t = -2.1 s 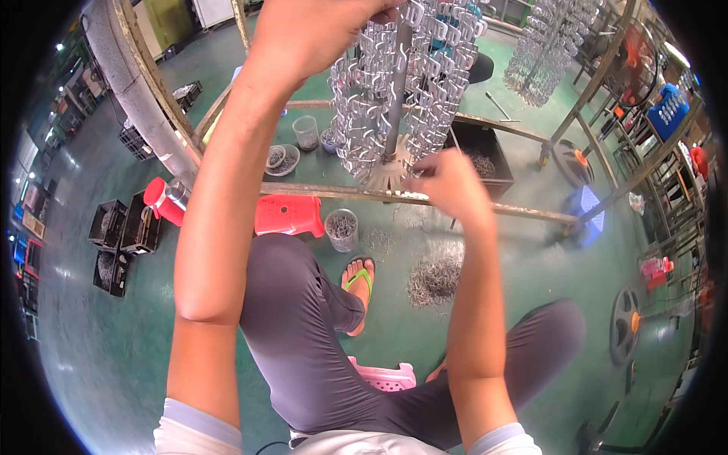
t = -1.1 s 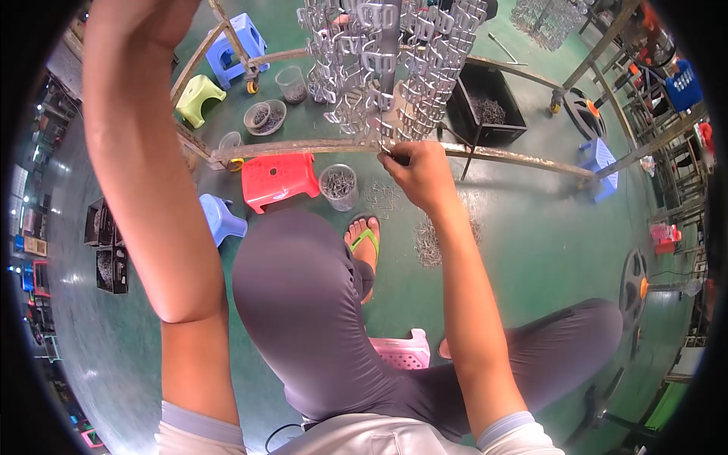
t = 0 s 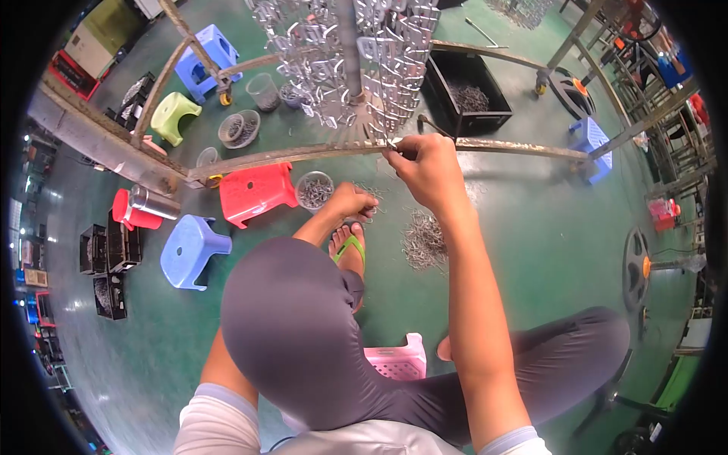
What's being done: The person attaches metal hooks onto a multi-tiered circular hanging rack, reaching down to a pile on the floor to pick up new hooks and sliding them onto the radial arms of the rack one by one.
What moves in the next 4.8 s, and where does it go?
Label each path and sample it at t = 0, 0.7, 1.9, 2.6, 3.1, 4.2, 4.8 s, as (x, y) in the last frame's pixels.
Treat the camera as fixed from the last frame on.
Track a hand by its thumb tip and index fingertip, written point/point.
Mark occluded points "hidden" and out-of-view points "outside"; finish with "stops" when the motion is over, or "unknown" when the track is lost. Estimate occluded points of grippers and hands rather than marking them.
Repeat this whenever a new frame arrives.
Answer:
circular hanging rack with metal parts: (355, 63) (356, 110) (343, 102) (349, 100) (354, 91) (358, 62) (366, 71)
small wire hook: (373, 213) (379, 149) (363, 156) (361, 157) (361, 164) (370, 125) (381, 133)
left hand: (374, 199)/(372, 200) (379, 156)/(376, 141) (351, 152)/(353, 141) (358, 158)/(357, 138) (356, 173)/(358, 165) (347, 113)/(359, 118) (359, 119)/(370, 122)
right hand: (390, 153)/(397, 150) (375, 166)/(385, 168) (371, 167)/(376, 157) (365, 166)/(368, 159) (360, 166)/(366, 155) (369, 118)/(379, 119) (376, 128)/(389, 127)

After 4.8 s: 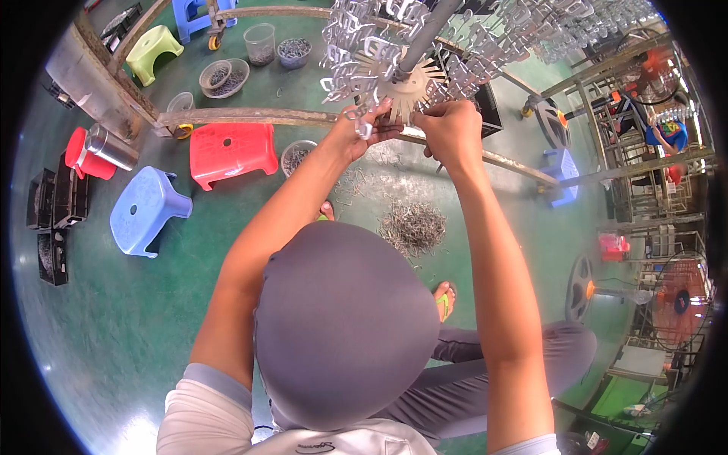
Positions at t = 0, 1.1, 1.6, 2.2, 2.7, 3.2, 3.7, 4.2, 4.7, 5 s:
circular hanging rack with metal parts: (415, 55) (434, 25) (441, 8) outside (452, 7) (430, 10) (425, 30) (400, 106) (396, 109) (418, 52)
left hand: (388, 99)/(394, 105) (384, 102)/(392, 112) (385, 108)/(391, 118) (387, 113)/(395, 119) (396, 113)/(406, 117) (396, 115)/(406, 118) (362, 140)/(366, 143) (394, 154)/(391, 145) (385, 150)/(383, 137) (398, 133)/(396, 122)
right hand: (415, 115)/(423, 118) (431, 114)/(446, 112) (449, 117)/(455, 114) (468, 94)/(473, 99) (455, 101)/(468, 104) (376, 104)/(390, 87) (391, 132)/(396, 132) (389, 194)/(393, 190) (337, 293)/(338, 287) (356, 278)/(361, 273)

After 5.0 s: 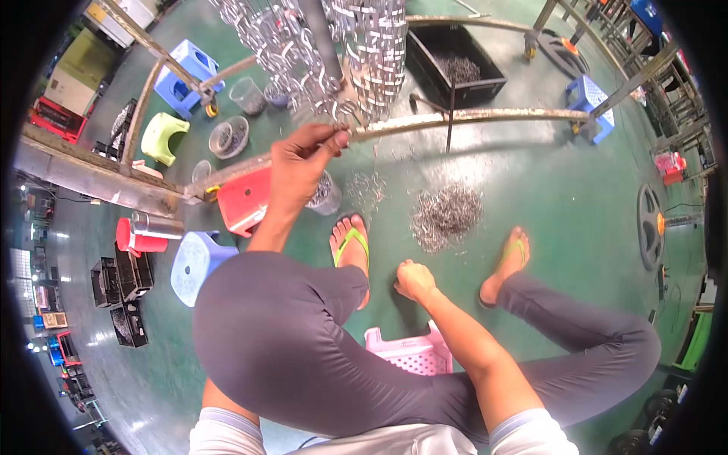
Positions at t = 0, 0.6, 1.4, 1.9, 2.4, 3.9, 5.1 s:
circular hanging rack with metal parts: (324, 57) (317, 48) (334, 68) (322, 61) (328, 52) (338, 46) outside
small wire hook: (402, 264) (379, 158) (364, 162) (350, 138) (352, 117) (366, 118) hidden
left hand: (344, 139)/(343, 128) (361, 153)/(363, 138) (361, 169)/(359, 163) (356, 150)/(352, 142) (329, 113)/(340, 113) (343, 109)/(357, 112) (346, 122)/(358, 129)
right hand: (400, 281)/(405, 274) (393, 173)/(394, 159) (373, 158)/(372, 152) (350, 130)/(360, 126) (348, 110)/(359, 109) (365, 115)/(374, 113) outside

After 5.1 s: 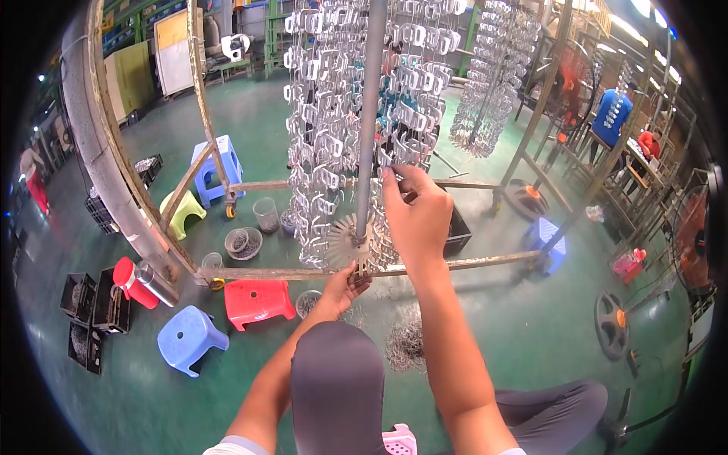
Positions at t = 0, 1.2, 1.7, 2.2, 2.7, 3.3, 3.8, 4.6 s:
circular hanging rack with metal parts: (366, 131) (364, 201) (343, 253) (347, 257) (358, 247) (352, 240) (355, 240) (356, 228)
small wire hook: hidden hidden hidden hidden (423, 366) (361, 293) (359, 293) (362, 271)
left hand: (353, 262)/(360, 268) (356, 266)/(365, 268) (350, 288)/(347, 281) (348, 284)/(345, 277) (351, 284)/(350, 278) (353, 290)/(352, 285) (356, 295)/(354, 289) (352, 272)/(352, 272)
right hand: (389, 174)/(392, 175) (361, 268)/(362, 257) (351, 295)/(356, 290) (432, 365)/(430, 364) (427, 375)/(430, 371) (367, 305)/(369, 296) (363, 295)/(365, 286) (363, 264)/(367, 263)

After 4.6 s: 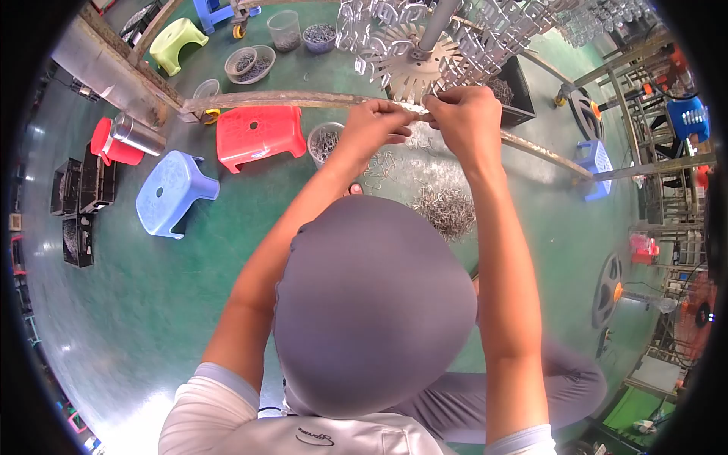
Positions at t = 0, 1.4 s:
circular hanging rack with metal parts: (430, 45) (453, 36)
small wire hook: (423, 110) (443, 117)
left hand: (407, 108)/(405, 108) (424, 94)/(429, 102)
right hand: (432, 100)/(435, 100) (444, 116)/(452, 125)

